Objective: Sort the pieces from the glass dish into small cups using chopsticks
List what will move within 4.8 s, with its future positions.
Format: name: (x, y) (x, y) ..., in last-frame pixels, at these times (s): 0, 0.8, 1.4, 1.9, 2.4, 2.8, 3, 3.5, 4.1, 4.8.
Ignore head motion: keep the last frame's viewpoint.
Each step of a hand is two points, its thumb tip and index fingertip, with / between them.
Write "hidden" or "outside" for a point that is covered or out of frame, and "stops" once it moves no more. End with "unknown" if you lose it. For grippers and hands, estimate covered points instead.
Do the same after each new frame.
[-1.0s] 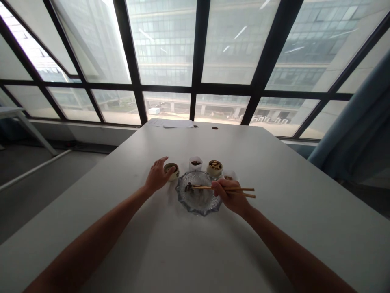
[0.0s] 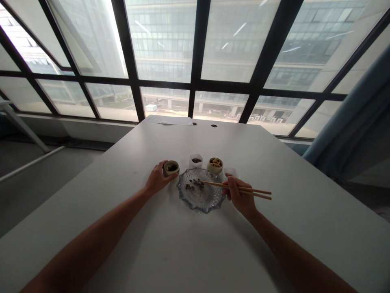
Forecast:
pair of wooden chopsticks: (235, 188) (238, 188) (203, 176) (221, 186) (215, 197) (226, 183) (224, 185) (213, 199) (228, 178) (237, 199)
right hand: (229, 177)/(223, 186) (237, 177)/(227, 183) (193, 170)/(195, 180) (208, 179)/(213, 191) (204, 190)/(211, 199) (217, 175)/(216, 186) (212, 178)/(215, 190) (200, 193)/(208, 199) (220, 168)/(218, 177) (229, 191)/(223, 194)

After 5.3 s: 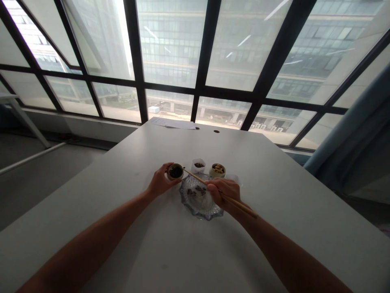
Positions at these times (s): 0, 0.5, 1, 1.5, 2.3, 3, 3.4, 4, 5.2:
pair of wooden chopsticks: (219, 192) (226, 181) (222, 197) (225, 200) (230, 187) (254, 191) (230, 172) (239, 192) (229, 171)
left hand: (180, 179)/(174, 164) (180, 179)/(174, 165) (180, 179)/(173, 165) (180, 178)/(173, 164) (180, 177)/(173, 164) (206, 169)/(202, 154) (202, 169)/(201, 150) (201, 168)/(197, 152) (180, 178)/(175, 164)
right hand: (209, 185)/(204, 187) (216, 169)/(210, 181) (209, 188)/(211, 202) (211, 188)/(213, 203) (232, 175)/(225, 185) (249, 177)/(239, 182) (223, 164)/(219, 172) (229, 182)/(226, 195) (223, 161)/(218, 169)

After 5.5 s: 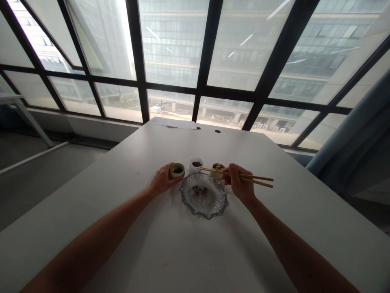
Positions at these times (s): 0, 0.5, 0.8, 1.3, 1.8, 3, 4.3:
pair of wooden chopsticks: (235, 175) (230, 193) (231, 197) (228, 200) (238, 189) (216, 187) (229, 198)
right hand: (231, 164)/(223, 173) (221, 185)/(219, 197) (221, 189)/(219, 201) (217, 193)/(220, 204) (240, 177)/(229, 186) (211, 181)/(204, 183) (217, 189)/(220, 203)

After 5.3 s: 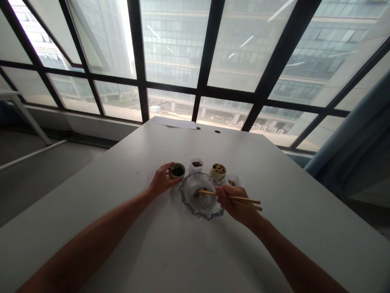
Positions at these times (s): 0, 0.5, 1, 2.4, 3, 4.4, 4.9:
pair of wooden chopsticks: (230, 198) (245, 185) (227, 190) (235, 193) (240, 181) (231, 170) (241, 190)
left hand: (181, 178)/(175, 163) (181, 178)/(175, 163) (181, 178)/(175, 163) (181, 176)/(174, 163) (181, 176)/(174, 163) (201, 167)/(201, 150) (203, 166)/(199, 154)
right hand: (217, 188)/(221, 204) (249, 173)/(239, 182) (220, 182)/(213, 188) (222, 183)/(224, 198) (240, 168)/(230, 179) (224, 163)/(219, 169) (232, 181)/(231, 194)

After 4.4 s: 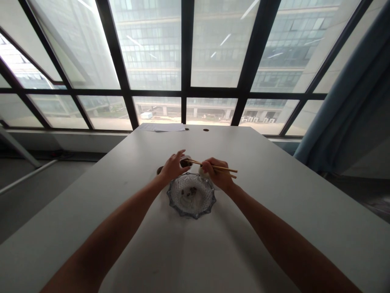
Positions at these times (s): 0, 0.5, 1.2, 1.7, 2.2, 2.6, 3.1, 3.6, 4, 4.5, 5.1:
pair of wooden chopsticks: (213, 167) (222, 184) (227, 184) (232, 184) (210, 170) (221, 185) (213, 198) (213, 187) (211, 193) (215, 194) (225, 182)
left hand: (188, 168)/(186, 151) (190, 166)/(186, 155) (168, 183)/(159, 167) stops
right hand: (203, 161)/(203, 168) (211, 177)/(214, 190) (221, 173)/(217, 184) (225, 173)/(220, 180) (202, 164)/(203, 170) (209, 179)/(216, 191) (198, 194)/(211, 203) (200, 183)/(209, 195) (199, 190)/(209, 199) (201, 189)/(212, 201) (224, 171)/(218, 181)

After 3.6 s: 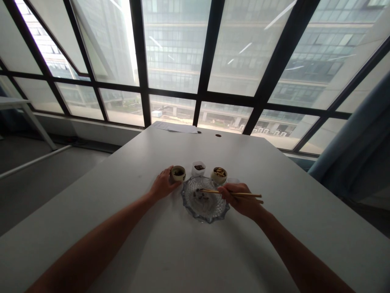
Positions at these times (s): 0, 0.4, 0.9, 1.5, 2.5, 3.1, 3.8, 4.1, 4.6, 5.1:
pair of wooden chopsticks: (232, 194) (229, 200) (233, 201) (243, 190) (250, 193) (210, 181) (231, 195) (228, 199) (236, 197) (232, 200)
right hand: (219, 188)/(225, 201) (217, 195)/(225, 205) (219, 194)/(227, 207) (244, 180)/(234, 188) (250, 181)/(238, 189) (199, 174)/(200, 184) (220, 187)/(221, 199) (215, 194)/(225, 206) (224, 189)/(226, 201) (217, 193)/(225, 205)

